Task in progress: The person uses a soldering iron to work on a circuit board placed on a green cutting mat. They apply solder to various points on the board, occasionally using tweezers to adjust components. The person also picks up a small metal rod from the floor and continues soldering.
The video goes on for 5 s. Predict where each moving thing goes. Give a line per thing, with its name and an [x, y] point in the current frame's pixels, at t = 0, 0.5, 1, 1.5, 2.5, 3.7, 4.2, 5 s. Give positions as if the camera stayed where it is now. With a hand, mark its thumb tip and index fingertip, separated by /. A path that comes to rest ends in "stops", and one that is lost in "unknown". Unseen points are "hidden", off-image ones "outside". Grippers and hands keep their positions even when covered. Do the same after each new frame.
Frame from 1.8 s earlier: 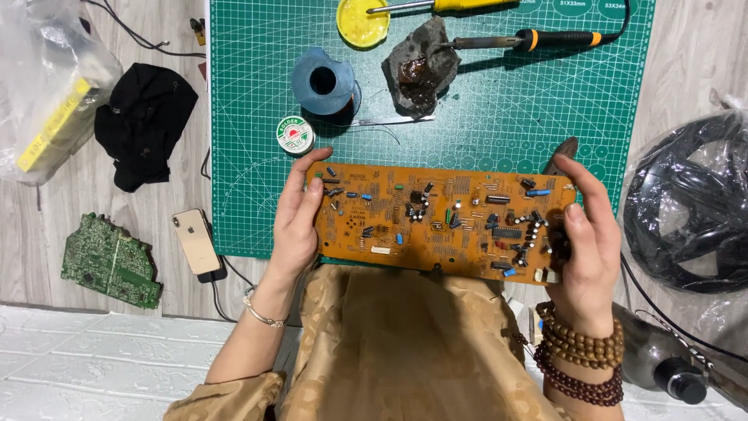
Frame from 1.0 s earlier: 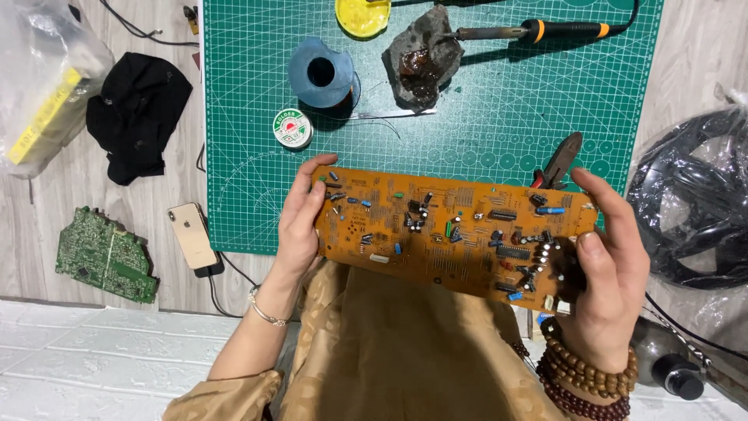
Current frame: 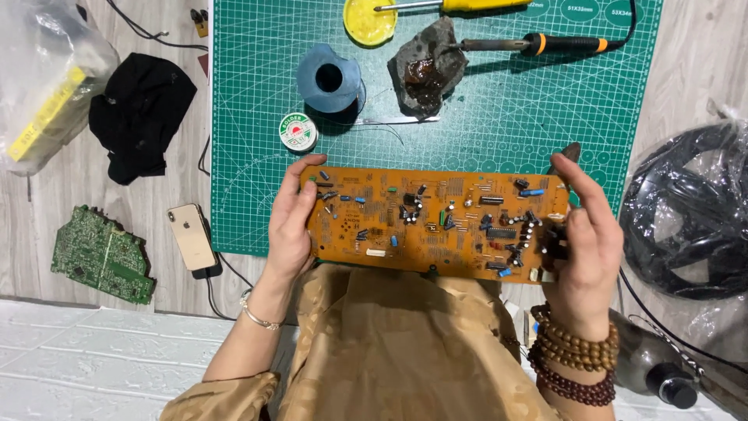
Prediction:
orange circuit board: [437, 222] [447, 231] [447, 232] [447, 233] [436, 224] [423, 208] stops
black and orange soldering iron: [539, 44] [539, 44] [539, 44] [539, 44] [573, 54] [588, 186] [583, 193] [584, 193]
left hand: [312, 186]/[323, 162] [317, 183]/[328, 160] [319, 184]/[331, 162] [320, 184]/[333, 163] [297, 203]/[310, 183] [384, 258]/[355, 194] [387, 265]/[354, 197] [387, 263]/[352, 196]
right hand: [576, 210]/[561, 161] [583, 227]/[578, 173] [582, 235]/[581, 178] [578, 232]/[577, 175] [609, 36]/[595, 60] [650, 166]/[613, 171] [640, 177]/[613, 178] [641, 177]/[614, 181]

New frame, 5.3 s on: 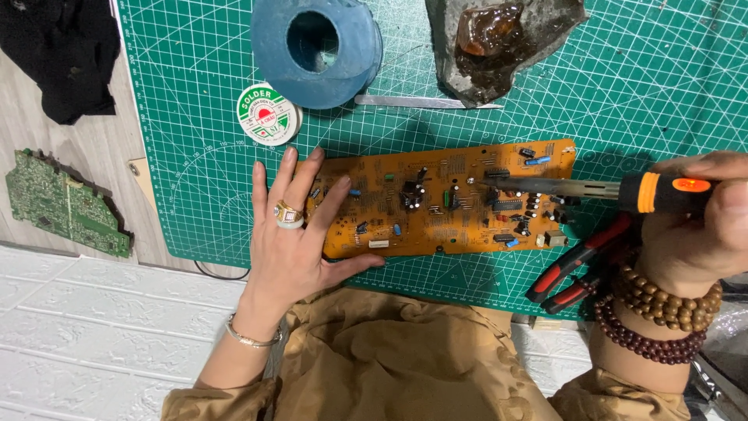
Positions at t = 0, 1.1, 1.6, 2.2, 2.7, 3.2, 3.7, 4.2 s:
left hand: [386, 257]/[347, 180] [387, 257]/[348, 181] [386, 257]/[348, 182] [387, 256]/[350, 181] [386, 257]/[349, 181] [387, 258]/[352, 182] [383, 263]/[369, 176] [384, 262]/[372, 185]
right hand: [735, 190]/[696, 175] [735, 187]/[686, 173] [734, 189]/[679, 173] [723, 183]/[674, 172] [731, 179]/[677, 171] [730, 182]/[676, 169] [738, 183]/[687, 173] [740, 193]/[683, 179]

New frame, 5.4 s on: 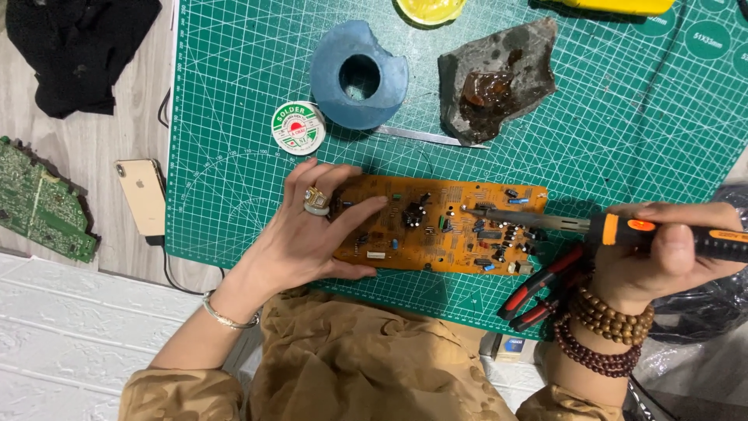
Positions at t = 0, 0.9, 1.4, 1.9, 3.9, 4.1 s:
orange circuit board: [432, 225] [433, 220] [429, 218] [430, 222] [447, 233] [443, 230]
black and orange soldering iron: [609, 229] outside [697, 109] [731, 75] stops
left hand: [378, 276]/[380, 202] [370, 260]/[381, 174] [368, 258]/[381, 177] [369, 261]/[379, 180] [383, 286]/[380, 199] [381, 283]/[374, 199]
right hand: [681, 219]/[643, 222] [712, 73]/[652, 117] [666, 41]/[607, 99] [674, 71]/[600, 136] unknown

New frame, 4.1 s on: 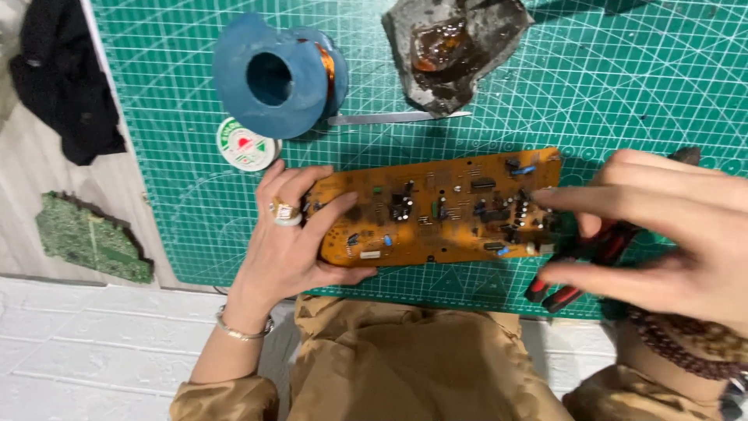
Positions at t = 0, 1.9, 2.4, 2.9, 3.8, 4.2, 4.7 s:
orange circuit board: [430, 210] [439, 216] [437, 214] [426, 230] stops
left hand: [378, 271]/[352, 194] [385, 279]/[355, 197] [376, 274]/[359, 200] [374, 284]/[354, 211] [374, 283]/[347, 211] stops

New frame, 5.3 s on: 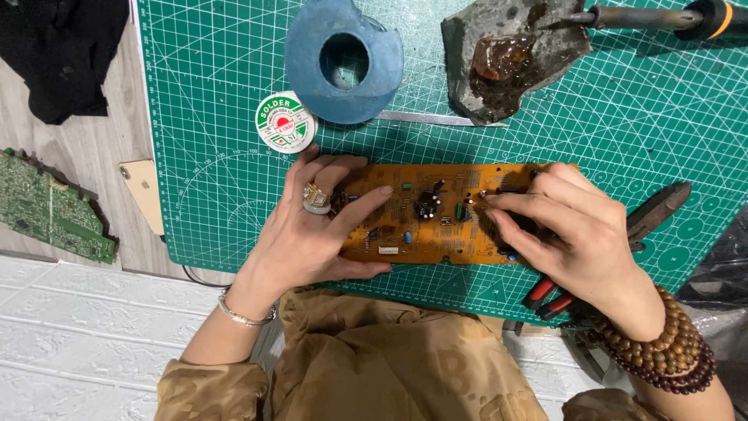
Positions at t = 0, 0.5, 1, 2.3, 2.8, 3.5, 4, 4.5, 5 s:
orange circuit board: [451, 214] [451, 210] [452, 212] [458, 197] stops
black and orange soldering iron: [716, 19] [716, 19] [716, 19] [675, 233] [669, 234] stops
left hand: [393, 265]/[385, 187] [394, 264]/[383, 184] [395, 266]/[387, 183] [402, 251]/[387, 174] stops
right hand: [490, 213]/[489, 199] [620, 159]/[621, 160] [724, 90]/[668, 72] outside/[701, 229] [740, 254]/[697, 237] [737, 243]/[696, 233] [738, 240]/[703, 244] [741, 250]/[700, 245] [728, 230]/[697, 230]

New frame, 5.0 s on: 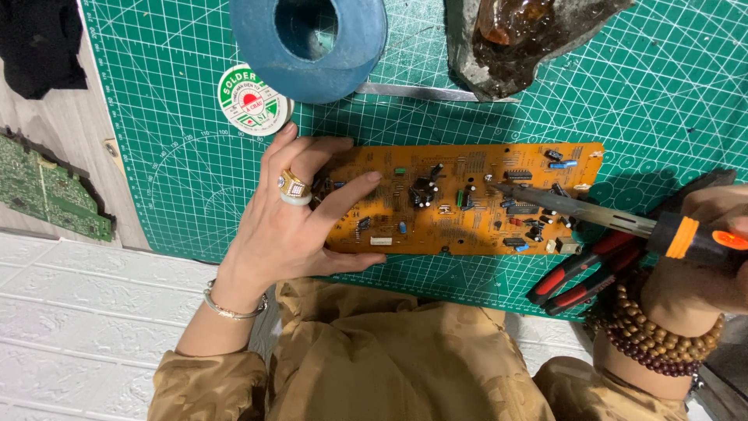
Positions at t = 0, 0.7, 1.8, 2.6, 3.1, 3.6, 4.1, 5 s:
black and orange soldering iron: [680, 236] [683, 234] [672, 235] [669, 232] [666, 230] [661, 229] [661, 230] [655, 227]
right hand: outside/[715, 236] outside/[719, 230] outside/[720, 228] outside/[721, 226] [743, 232]/[716, 224] outside/[713, 226] outside/[713, 225] [743, 240]/[707, 222]

